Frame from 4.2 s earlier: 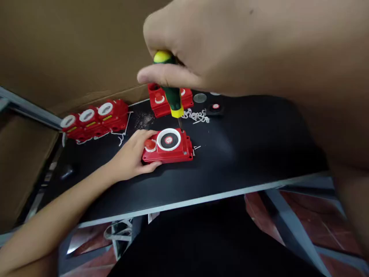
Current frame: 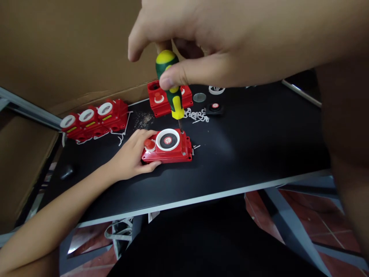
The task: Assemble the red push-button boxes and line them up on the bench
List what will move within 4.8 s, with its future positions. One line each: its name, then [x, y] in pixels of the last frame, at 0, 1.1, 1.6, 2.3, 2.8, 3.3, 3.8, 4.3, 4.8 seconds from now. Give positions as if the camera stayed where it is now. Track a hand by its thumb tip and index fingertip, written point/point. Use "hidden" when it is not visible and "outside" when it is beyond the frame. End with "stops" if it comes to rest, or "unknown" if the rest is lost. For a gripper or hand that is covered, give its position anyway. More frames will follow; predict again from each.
red push-button box with white-ringed speaker: [168, 147] [171, 149] [172, 150] [163, 142] [154, 134] [152, 152] [157, 148] [159, 153] [163, 155]
green and yellow screwdriver: [173, 92] [171, 92] [171, 85] [181, 58] [190, 126] [192, 147] [200, 138] [197, 140] [200, 129]
left hand: [158, 162]/[158, 133] [164, 167]/[161, 138] [164, 168]/[160, 140] [157, 157]/[153, 133] [154, 147]/[138, 123] [148, 167]/[156, 153] [149, 154]/[152, 131] [155, 163]/[155, 139] [158, 170]/[159, 143]
right hand: [167, 78]/[139, 50] [150, 99]/[183, 88] [144, 86]/[163, 81] [144, 65]/[156, 66] [185, 135]/[179, 138] [183, 143]/[167, 142] [188, 145]/[187, 140] [192, 142]/[187, 143] [183, 133]/[179, 136]

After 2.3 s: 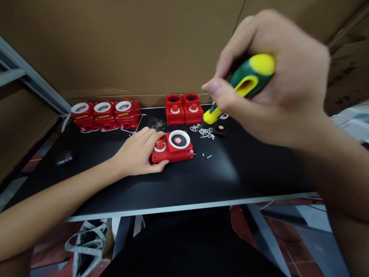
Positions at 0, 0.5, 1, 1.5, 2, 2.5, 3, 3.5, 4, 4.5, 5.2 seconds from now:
red push-button box with white-ringed speaker: [173, 147] [165, 138] [168, 153] [169, 151] [171, 155] [174, 158] [176, 159] [175, 160] [176, 160] [175, 165] [175, 164]
green and yellow screwdriver: [236, 90] [212, 136] [201, 156] [205, 150] [202, 151] [212, 141] [213, 141] [209, 146] [232, 118] [233, 106] [231, 114]
small silver screw: hidden hidden hidden hidden hidden hidden [192, 145] [190, 148] [193, 154] stops
left hand: [165, 160]/[165, 137] [162, 150]/[153, 125] [158, 167]/[175, 154] [161, 155]/[168, 135] [165, 164]/[170, 142] [167, 171]/[173, 146] [167, 173]/[174, 147] [167, 174]/[173, 147] [168, 174]/[173, 148] [166, 179]/[174, 152] [166, 180]/[174, 153]
right hand: [206, 86]/[214, 89] [198, 144]/[190, 146] [193, 151]/[178, 147] [194, 154]/[193, 150] [197, 152]/[192, 153] [197, 142]/[193, 144] [195, 144]/[197, 146] [194, 150]/[196, 151] [216, 132]/[209, 104] [229, 100]/[223, 102] [230, 113]/[222, 109]

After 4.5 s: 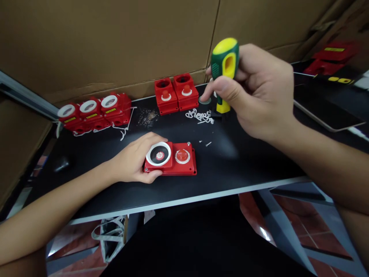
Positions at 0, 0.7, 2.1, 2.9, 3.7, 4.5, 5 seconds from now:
green and yellow screwdriver: [224, 79] [220, 90] [208, 89] [209, 91] [205, 90] [212, 92] [213, 94]
right hand: [214, 72]/[213, 76] [214, 89]/[210, 86] [193, 125]/[181, 105] [189, 136]/[185, 108] [195, 130]/[192, 112] [201, 128]/[183, 113] [190, 140]/[186, 113]

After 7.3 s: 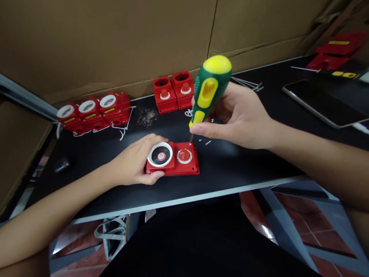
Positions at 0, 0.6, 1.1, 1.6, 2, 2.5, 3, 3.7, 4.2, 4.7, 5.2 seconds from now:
green and yellow screwdriver: [208, 94] [208, 93] [208, 96] [208, 95] [202, 91] [199, 91] [203, 92] [205, 93] [211, 95] [208, 96] [205, 97]
right hand: [186, 139]/[195, 112] [194, 137]/[187, 119] [194, 144]/[192, 115] [194, 136]/[198, 116] [184, 133]/[188, 114] [193, 128]/[184, 115] [184, 134]/[191, 111] [190, 134]/[192, 111] [188, 142]/[191, 115] [196, 139]/[187, 124] [178, 146]/[196, 119]

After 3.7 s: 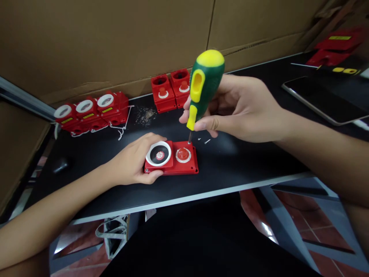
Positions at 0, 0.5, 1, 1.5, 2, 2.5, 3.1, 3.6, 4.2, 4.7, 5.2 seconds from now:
green and yellow screwdriver: [202, 91] [208, 93] [205, 94] [203, 95] [203, 98] [198, 94] [199, 92] [204, 98] [205, 97] [207, 120] [208, 141]
small silver screw: [189, 142] [190, 142] [190, 143] [190, 143] [192, 143] [191, 143] [191, 143] [193, 143] [193, 143] [186, 135] [186, 135]
left hand: [164, 175]/[166, 145] [164, 174]/[166, 145] [164, 174]/[166, 144] [164, 174]/[164, 146] [163, 173]/[166, 143] [164, 173]/[165, 144] [164, 173]/[167, 144] [167, 175]/[167, 146] [166, 176]/[168, 145] [163, 166]/[164, 138] [164, 166]/[164, 138]
right hand: [187, 133]/[189, 110] [186, 142]/[188, 113] [194, 138]/[184, 123] [175, 145]/[194, 117] [200, 130]/[184, 121] [183, 136]/[191, 112] [173, 140]/[192, 109] [177, 138]/[192, 107] [176, 133]/[190, 106] [204, 129]/[210, 128] [213, 144]/[214, 145]

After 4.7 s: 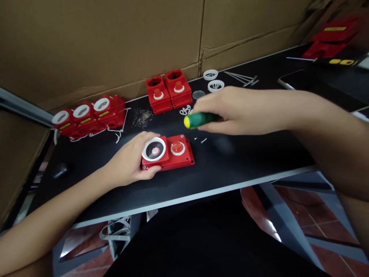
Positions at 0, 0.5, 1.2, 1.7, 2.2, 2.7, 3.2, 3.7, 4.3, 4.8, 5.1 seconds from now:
green and yellow screwdriver: [202, 119] [205, 141] [194, 145] [192, 111] [223, 83] [213, 96] [224, 83] [212, 100] [206, 107] [202, 104] [192, 104]
small silver screw: [204, 140] [204, 140] [204, 140] [204, 140] [204, 140] [186, 158] stops
right hand: [199, 129]/[205, 128] [210, 143]/[211, 144] [189, 160]/[192, 158] [181, 135]/[186, 133] [214, 104]/[195, 120] [200, 123]/[194, 131] [208, 122]/[195, 124] [195, 137]/[196, 137] [183, 161]/[181, 134] [191, 145]/[171, 125] [185, 151]/[174, 132]

